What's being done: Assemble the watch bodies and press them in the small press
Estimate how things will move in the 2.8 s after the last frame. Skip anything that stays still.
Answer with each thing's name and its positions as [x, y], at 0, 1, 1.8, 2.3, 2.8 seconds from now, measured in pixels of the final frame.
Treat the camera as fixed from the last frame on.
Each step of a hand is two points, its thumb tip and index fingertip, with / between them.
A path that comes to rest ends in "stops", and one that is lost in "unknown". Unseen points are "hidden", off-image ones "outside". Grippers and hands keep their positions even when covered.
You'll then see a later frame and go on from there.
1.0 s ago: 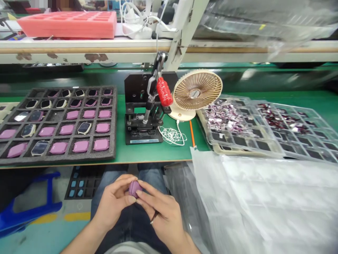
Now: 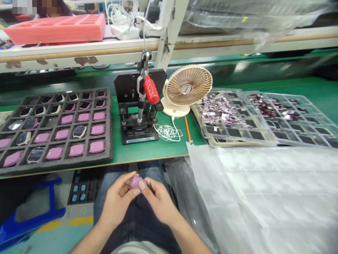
purple watch body: [137, 183] [143, 147] [134, 134] hidden hidden
purple watch body: hidden [136, 126] [151, 135] [40, 121] outside
purple watch back cover: [137, 182] [143, 146] hidden hidden hidden
black tweezers: [151, 188] [186, 49] [154, 140] [132, 116] [73, 50]
red-handled press lever: [151, 90] [151, 90] [151, 90] [151, 90] [121, 20]
left hand: [137, 187]/[135, 175] [142, 148]/[149, 145] [134, 137]/[141, 130] [145, 135]/[143, 124] unknown
right hand: [140, 182]/[144, 193] [169, 65]/[169, 42] [157, 137]/[149, 127] [47, 128]/[50, 121] [39, 41]/[62, 55]

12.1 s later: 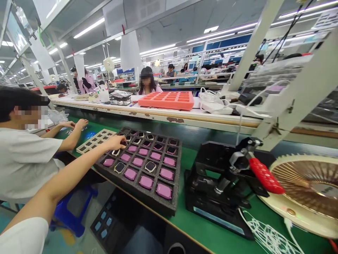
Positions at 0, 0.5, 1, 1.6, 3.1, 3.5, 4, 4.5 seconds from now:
purple watch body: [123, 145] [141, 191] outside outside outside outside outside outside
left hand: [128, 145]/[127, 142] [143, 195]/[142, 185] outside [173, 249]/[178, 244] outside outside outside outside

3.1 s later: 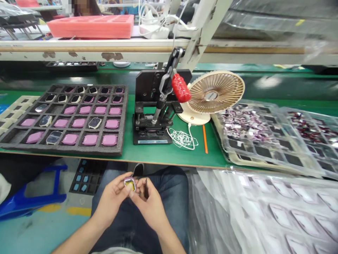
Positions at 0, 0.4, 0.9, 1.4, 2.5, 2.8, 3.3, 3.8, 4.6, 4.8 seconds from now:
purple watch body: [130, 186] [133, 186] [136, 189] [136, 189] [143, 199] [146, 202] [145, 204] [140, 202] [139, 194] [141, 193]
black tweezers: [146, 189] [171, 189] [169, 218] [168, 230] [220, 162] [242, 170] [289, 135] [276, 134] [300, 128] [297, 141]
left hand: [131, 184]/[132, 173] [136, 183]/[138, 177] [141, 186]/[141, 178] [141, 188]/[141, 174] [145, 196]/[149, 192] [148, 200]/[152, 193] [147, 205]/[150, 198] [142, 201]/[146, 193] [140, 192]/[144, 187] [144, 196]/[144, 184]
right hand: [130, 190]/[137, 190] [187, 179]/[167, 185] [149, 202]/[147, 198] [149, 204]/[142, 201] [207, 149]/[201, 147] [228, 158]/[217, 159] [274, 137]/[281, 139] [263, 134]/[273, 136] [290, 129]/[294, 129] [262, 139]/[259, 136]

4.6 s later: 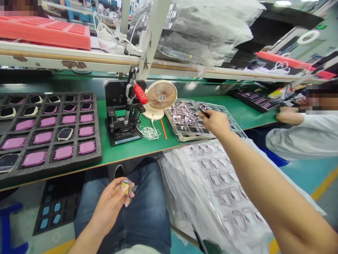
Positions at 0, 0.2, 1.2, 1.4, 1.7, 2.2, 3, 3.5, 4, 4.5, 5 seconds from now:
purple watch body: [126, 188] [128, 187] [133, 184] [132, 184] [132, 186] [133, 186] [139, 193] [145, 197] [144, 193] [134, 191] [135, 187]
black tweezers: [204, 113] [203, 120] [148, 179] [148, 177] [147, 178] [148, 178] [157, 190] [202, 160] [212, 158] [159, 191] [153, 202]
left hand: [127, 185]/[130, 180] [131, 188]/[129, 178] [130, 191]/[137, 187] [129, 191]/[136, 187] [128, 191]/[136, 188] [130, 190]/[136, 189] [140, 196]/[136, 183] [150, 194]/[146, 191] [140, 187]/[146, 182] [130, 190]/[135, 179] [133, 193]/[130, 179]
right hand: [201, 114]/[203, 114] [191, 122]/[189, 121] [136, 184]/[137, 189] [135, 185]/[138, 190] [135, 185]/[137, 189] [134, 185]/[140, 189] [151, 187]/[146, 186] [201, 166]/[206, 169] [208, 164]/[211, 166] [143, 186]/[138, 184] [140, 195]/[139, 187]

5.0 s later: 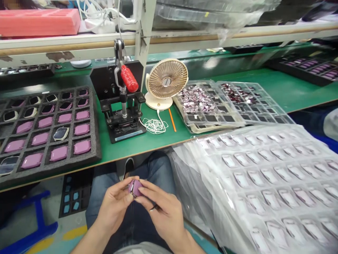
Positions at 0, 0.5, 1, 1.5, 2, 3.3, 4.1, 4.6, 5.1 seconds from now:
purple watch body: hidden hidden hidden hidden hidden [122, 123] [139, 136] outside outside
purple watch body: [134, 188] [133, 188] [130, 185] [134, 189] [130, 180] [123, 151] [123, 122] [121, 121] [119, 121]
purple watch back cover: hidden hidden hidden hidden hidden [122, 122] [139, 135] outside outside
purple watch back cover: [137, 188] [135, 188] [130, 184] [135, 188] [130, 179] [123, 150] [123, 122] hidden hidden
black tweezers: [154, 207] [150, 213] [145, 209] [148, 197] [151, 170] hidden [153, 145] [113, 102] outside
red-handled press lever: [129, 78] [129, 78] [129, 78] [129, 78] [129, 78] [129, 78] [129, 78] [129, 78] outside
left hand: [132, 195]/[130, 179] [134, 195]/[128, 176] [127, 184]/[126, 174] [132, 188]/[132, 180] [126, 177]/[131, 174] [119, 154]/[122, 145] [127, 132]/[131, 121] [133, 132]/[127, 120] [131, 132]/[125, 120]
right hand: [139, 198]/[137, 190] [138, 199]/[134, 191] [136, 193]/[135, 181] [136, 194]/[139, 198] [144, 160]/[145, 176] [125, 128]/[120, 122] [141, 140]/[136, 129] outside outside

